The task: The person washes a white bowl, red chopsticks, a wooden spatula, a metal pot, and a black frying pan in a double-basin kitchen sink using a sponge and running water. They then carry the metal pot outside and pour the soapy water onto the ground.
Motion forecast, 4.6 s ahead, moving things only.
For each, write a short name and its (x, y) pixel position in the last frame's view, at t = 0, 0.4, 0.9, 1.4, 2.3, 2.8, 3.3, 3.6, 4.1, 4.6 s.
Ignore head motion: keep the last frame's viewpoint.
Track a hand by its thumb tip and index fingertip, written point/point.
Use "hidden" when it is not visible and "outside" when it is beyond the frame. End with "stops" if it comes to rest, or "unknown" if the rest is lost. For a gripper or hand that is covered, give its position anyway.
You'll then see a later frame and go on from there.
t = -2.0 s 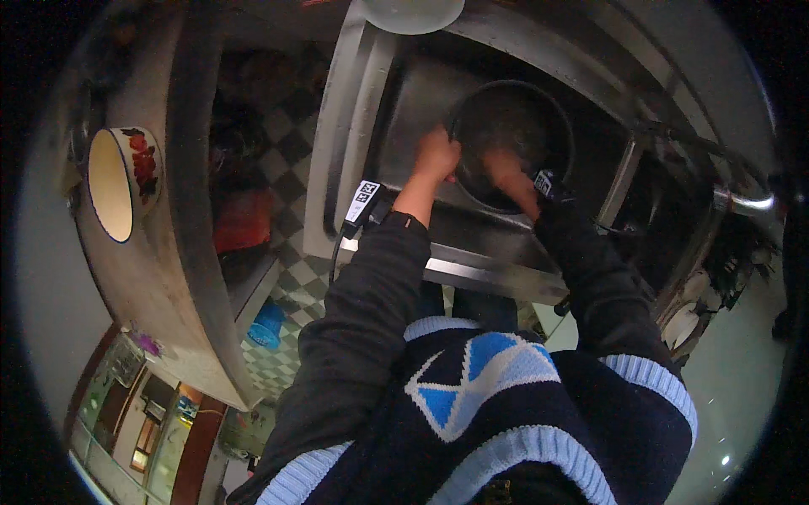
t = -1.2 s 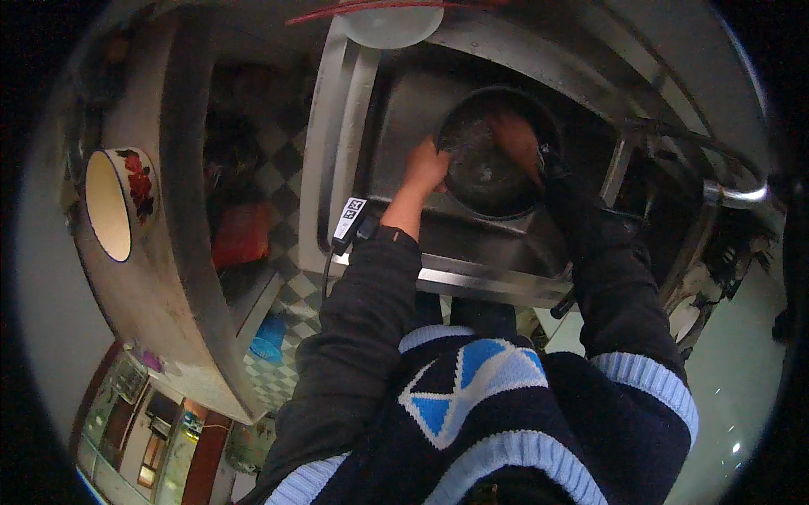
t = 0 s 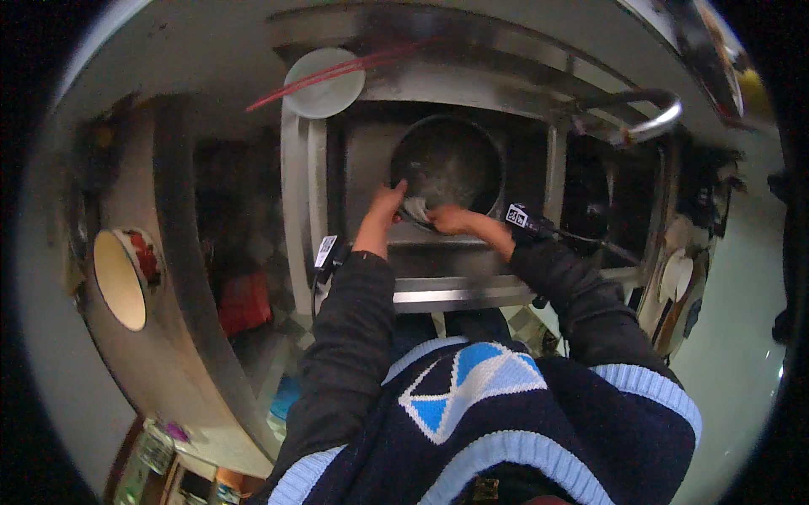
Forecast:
round metal pot: (446, 174) (438, 175) (404, 177) (365, 165) (518, 129) (541, 125) (549, 125) (548, 123) (552, 116) (487, 127)
gray sponge cloth: (417, 210) (459, 156) (464, 144) (542, 137) (542, 161) (535, 165) (537, 174) (546, 175) (550, 171) (554, 167)
left hand: (407, 178)/(401, 187) (396, 196)/(394, 195) (370, 202)/(369, 209) (332, 227)/(327, 228) (464, 139)/(462, 134) (496, 110)/(492, 87) (510, 108)/(502, 78) (508, 104)/(499, 73) (511, 94)/(507, 63) (426, 135)/(425, 129)
right hand: (435, 228)/(430, 222) (474, 160)/(466, 154) (481, 153)/(470, 146) (564, 131)/(549, 130) (559, 151)/(546, 151) (544, 155)/(532, 153) (545, 170)/(540, 167) (553, 170)/(547, 169) (561, 167)/(553, 165) (567, 162)/(559, 158)

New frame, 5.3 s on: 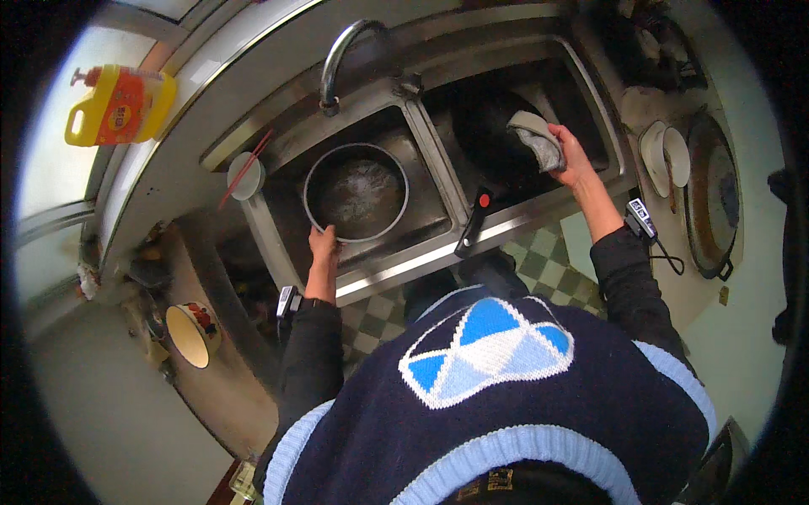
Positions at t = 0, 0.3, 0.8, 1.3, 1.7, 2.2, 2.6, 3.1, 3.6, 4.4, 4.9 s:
round metal pot: (356, 192) (376, 185) (263, 161) stops
gray sponge cloth: (537, 140) (481, 144) (345, 186) (290, 197) (267, 189) (113, 124) (109, 70) (126, 134) (453, 81) (486, 71) (438, 92)
black frying pan: (496, 133) (496, 133) (496, 133) (496, 133) (496, 133) (496, 133) (496, 133) (496, 133) (496, 133) (460, 76) (463, 81)
left hand: (330, 226)/(326, 220) (351, 217)/(346, 213) (301, 198)/(304, 170) (230, 182)/(276, 172) (214, 183)/(239, 156) (81, 160)/(63, 120) unknown
right hand: (548, 124)/(533, 125) (486, 135)/(473, 130) (335, 151)/(326, 172) (287, 184)/(294, 175) (222, 151)/(272, 134) unknown

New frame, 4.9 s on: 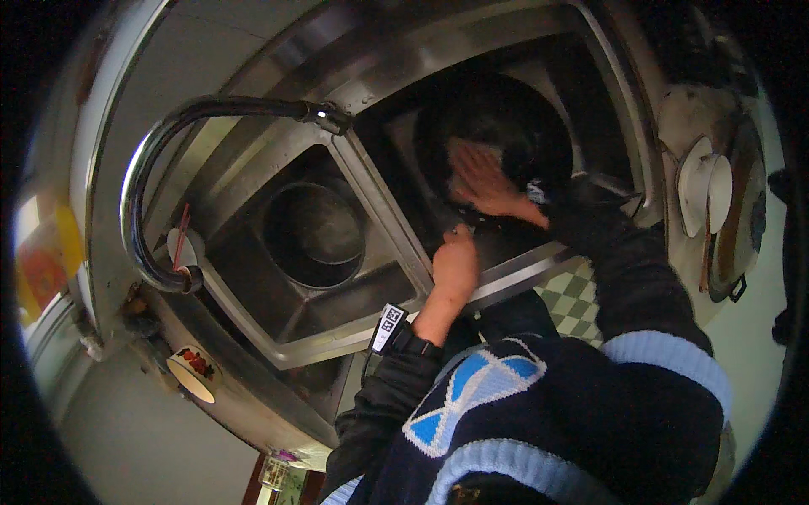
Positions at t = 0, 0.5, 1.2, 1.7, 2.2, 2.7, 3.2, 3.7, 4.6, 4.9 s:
gray sponge cloth: (471, 169) (460, 144) (509, 214) (487, 289) (335, 292) (340, 280) (322, 305) (287, 229) (263, 255) (304, 325)
black frying pan: (493, 146) (489, 158) (482, 148) (459, 163) (311, 247) (326, 232) (335, 222) (343, 216) (349, 212) (350, 219)
left hand: (462, 249)/(459, 234) (453, 262)/(452, 252) (475, 243)/(468, 249) (425, 331)/(420, 331) (328, 375)/(330, 376) (329, 363)/(331, 366) (309, 351)/(331, 353) (324, 348)/(330, 353) (343, 361)/(339, 351) (340, 370)/(343, 360)
right hand: (464, 190)/(460, 159) (442, 157)/(451, 133) (508, 221)/(507, 218) (479, 280)/(483, 268) (331, 308)/(329, 288) (339, 296)/(341, 282) (338, 329)/(319, 311) (279, 255)/(275, 226) (238, 263)/(260, 232) (300, 350)/(298, 314)

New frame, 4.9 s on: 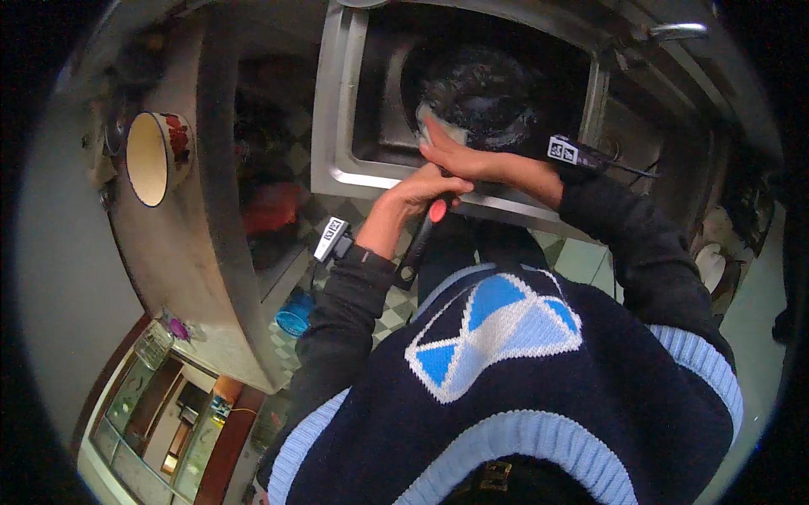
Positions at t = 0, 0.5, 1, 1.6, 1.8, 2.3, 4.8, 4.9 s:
gray sponge cloth: (439, 128) (538, 132) (488, 55) (536, 108) (499, 148) (531, 128) (505, 144) (497, 147)
black frying pan: (485, 104) (492, 114) (523, 127) (486, 114) (478, 108) (473, 103) stops
left hand: (470, 184)/(468, 182) (450, 164)/(446, 172) (462, 176)/(466, 181) (448, 164)/(442, 170) (444, 160)/(445, 170) (444, 160)/(440, 164) stops
right hand: (421, 145)/(427, 120) (546, 163)/(532, 145) (507, 65)/(477, 64) (535, 138)/(522, 112) (488, 173)/(489, 150) (523, 159)/(514, 139) (496, 157)/(492, 144) (491, 165)/(485, 152)

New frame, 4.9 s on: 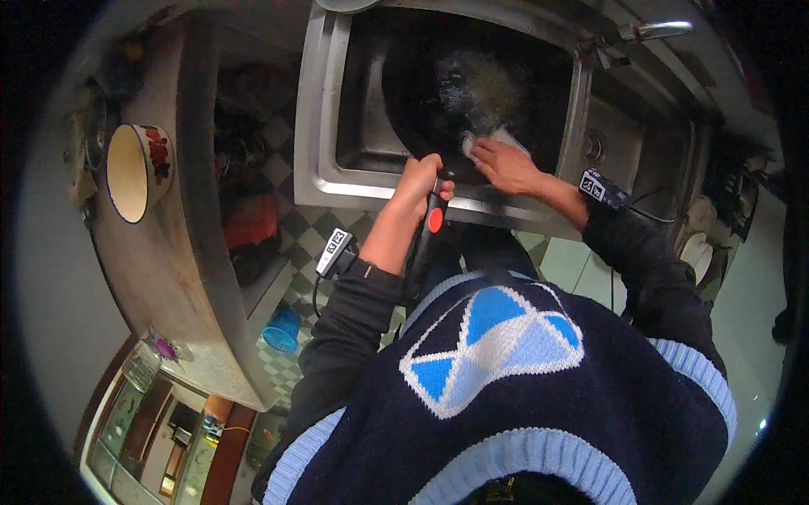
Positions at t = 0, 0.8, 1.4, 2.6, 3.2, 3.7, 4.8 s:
gray sponge cloth: (490, 145) (435, 126) (438, 92) (490, 118) (476, 102) (472, 93) (476, 115)
black frying pan: (471, 101) (469, 103) (465, 105) (465, 101) (453, 101) (448, 99) (446, 96)
right hand: (486, 164)/(478, 151) (433, 161)/(419, 134) (425, 114)/(418, 90) (479, 124)/(473, 97) (474, 110)/(465, 89) (473, 113)/(463, 89) (472, 127)/(460, 103)

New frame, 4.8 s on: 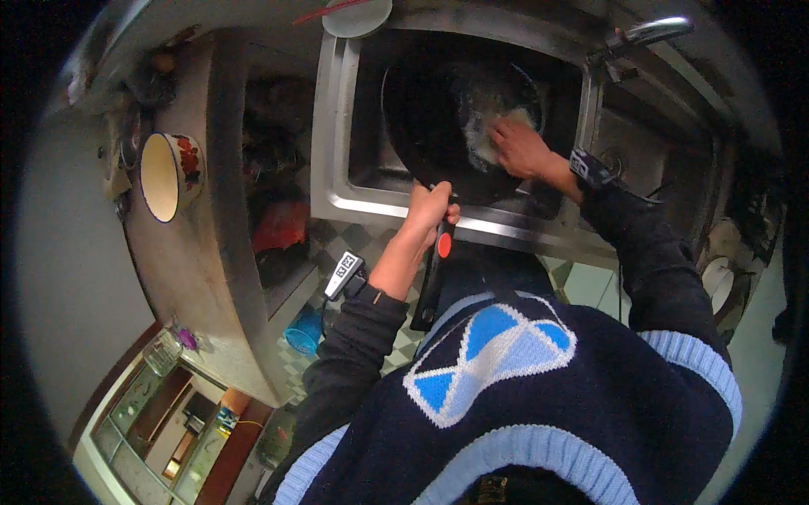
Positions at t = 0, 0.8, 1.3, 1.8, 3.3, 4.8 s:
gray sponge cloth: (501, 135) (498, 126) (503, 143) (490, 111) (502, 113) (495, 106)
right hand: (496, 147)/(484, 122) (492, 150)/(491, 125) (489, 160)/(490, 137) (479, 144)/(488, 131) (480, 141)/(489, 115) (479, 138)/(488, 112)

